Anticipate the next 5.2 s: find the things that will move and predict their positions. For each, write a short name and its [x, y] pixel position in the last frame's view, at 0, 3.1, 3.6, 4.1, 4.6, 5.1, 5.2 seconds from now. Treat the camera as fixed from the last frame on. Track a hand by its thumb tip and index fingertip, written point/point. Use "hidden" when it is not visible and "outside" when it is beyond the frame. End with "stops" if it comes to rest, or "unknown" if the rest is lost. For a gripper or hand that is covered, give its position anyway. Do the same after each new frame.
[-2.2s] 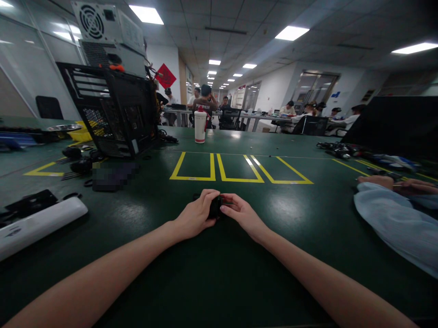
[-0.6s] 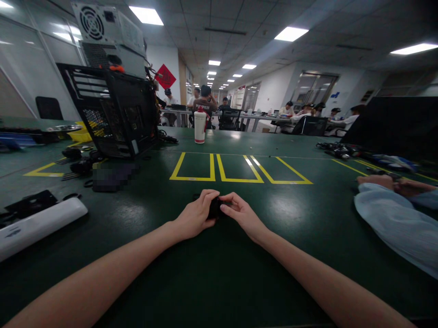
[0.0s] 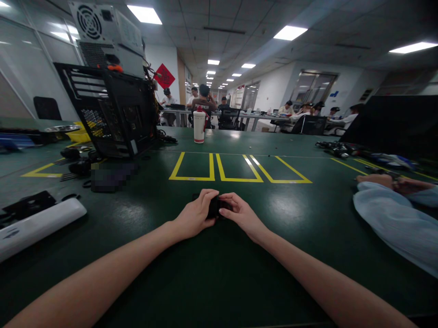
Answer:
small black device: [214, 207] hidden hidden hidden [208, 193] [209, 199] [209, 202]
right hand: [222, 211]/[221, 199] [261, 270]/[258, 253] [262, 267]/[259, 252] [254, 269]/[245, 252] [216, 192]/[214, 191] [215, 199]/[214, 191] [216, 204]/[214, 194]

